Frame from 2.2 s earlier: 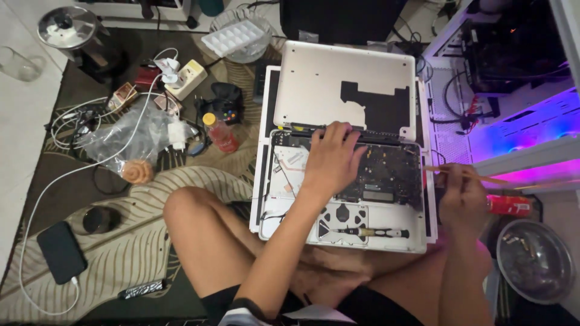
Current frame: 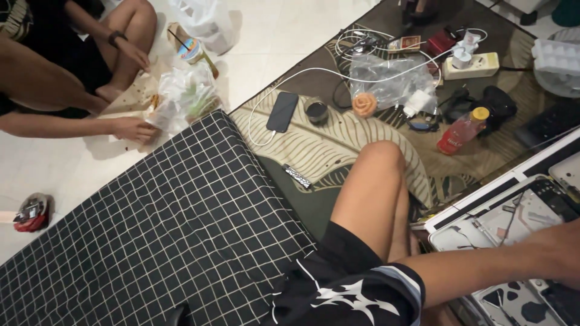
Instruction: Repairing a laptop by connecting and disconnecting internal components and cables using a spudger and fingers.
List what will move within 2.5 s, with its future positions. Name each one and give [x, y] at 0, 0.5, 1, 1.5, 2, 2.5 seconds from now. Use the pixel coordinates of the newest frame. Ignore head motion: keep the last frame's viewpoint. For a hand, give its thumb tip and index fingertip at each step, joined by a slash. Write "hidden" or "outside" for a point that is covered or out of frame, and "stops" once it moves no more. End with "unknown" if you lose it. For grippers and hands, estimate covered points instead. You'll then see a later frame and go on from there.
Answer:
left hand: outside outside/[579, 250] outside outside outside outside

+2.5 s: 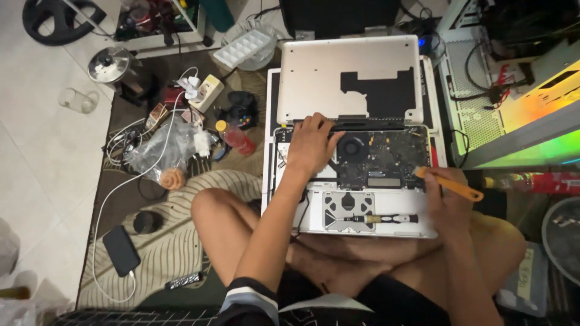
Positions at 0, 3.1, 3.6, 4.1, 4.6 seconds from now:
orange-handled cleaning brush: [449, 184] [347, 113] [345, 110] [360, 120] [375, 127]
left hand: [342, 132]/[331, 125] [341, 132]/[338, 141] [343, 135]/[339, 141] [348, 134]/[345, 132] [350, 140]/[348, 132]

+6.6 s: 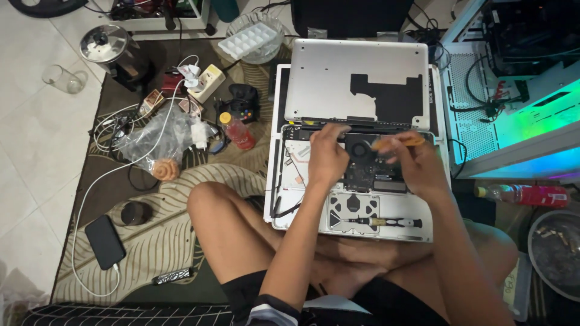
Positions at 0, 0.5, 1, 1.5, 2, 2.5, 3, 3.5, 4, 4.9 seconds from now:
orange-handled cleaning brush: [399, 142] [491, 204] [485, 206] [466, 189] [464, 160] [437, 168] [432, 164] [434, 165] [440, 165] [461, 195]
left hand: [335, 147]/[350, 131] [332, 143]/[345, 125] [368, 152]/[356, 132] [363, 149]/[357, 132] [362, 150]/[357, 133] [366, 151]/[358, 137] [366, 151]/[359, 137] [364, 151]/[358, 136] [362, 149]/[358, 136] [351, 146]/[352, 138]
right hand: [393, 138]/[387, 146] [509, 188]/[477, 202] [487, 197]/[475, 191] [456, 191]/[451, 186] [465, 144]/[457, 149] [432, 157]/[421, 144] [431, 154]/[421, 144] [432, 157]/[420, 141] [448, 152]/[442, 139] [465, 183]/[452, 193]

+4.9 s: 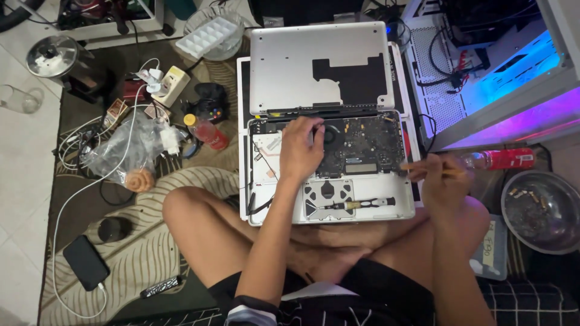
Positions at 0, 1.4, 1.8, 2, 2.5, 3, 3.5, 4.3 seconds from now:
orange-handled cleaning brush: [433, 168] [361, 156] [346, 161] [347, 162] [437, 152] [434, 168] stops
left hand: [321, 130]/[322, 122] [323, 130]/[322, 126] [321, 131]/[322, 125] [319, 130]/[322, 123] [341, 148]/[333, 127] [346, 158]/[338, 133] [339, 163]/[337, 155] [333, 166]/[338, 163]
right hand: [436, 156]/[425, 167] [345, 141]/[346, 157] [334, 146]/[334, 161] [335, 145]/[335, 161] [437, 145]/[432, 138] [433, 164]/[429, 156] [438, 160]/[426, 161] [434, 166]/[427, 162]

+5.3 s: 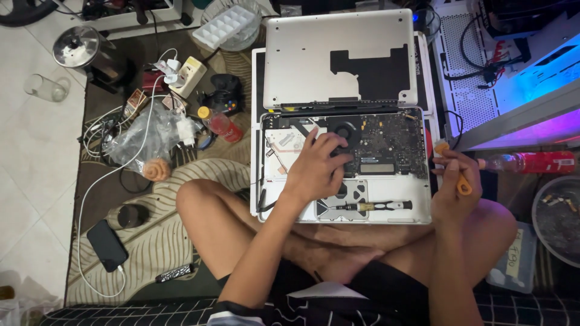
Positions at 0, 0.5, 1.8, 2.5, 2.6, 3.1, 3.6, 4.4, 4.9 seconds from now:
orange-handled cleaning brush: [454, 169] [454, 169] [449, 170] [450, 171] [451, 171] [451, 172] [455, 172] [454, 163] [370, 165]
left hand: [339, 165]/[349, 160] [362, 177]/[352, 162] [353, 196]/[344, 158] [370, 222]/[334, 181] [372, 222]/[332, 183] [372, 218]/[341, 179] [343, 180]/[339, 142] [297, 111]/[270, 102] [299, 108]/[258, 98]
right hand: [453, 164]/[445, 163] [451, 164]/[444, 166] [447, 165]/[440, 165] [449, 165]/[442, 167] [449, 165]/[441, 167] [451, 166]/[443, 166] [451, 166]/[453, 163] [443, 164]/[456, 157] [361, 168]/[365, 166]

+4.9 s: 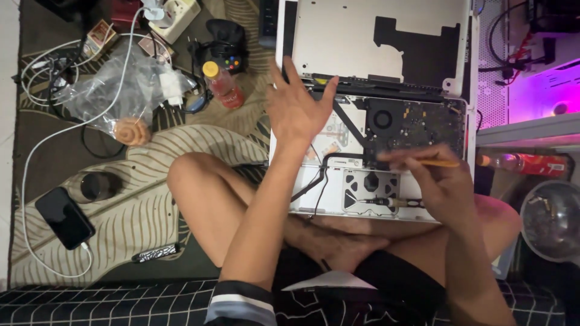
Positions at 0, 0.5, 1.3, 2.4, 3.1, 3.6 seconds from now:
orange-handled cleaning brush: [419, 161] [420, 157] [446, 155] [448, 128] [455, 98] [478, 106]
right hand: [407, 164]/[412, 162] [404, 157]/[408, 160] [437, 152]/[436, 152] [435, 127]/[434, 132] [445, 93]/[442, 99] [472, 99]/[471, 101]

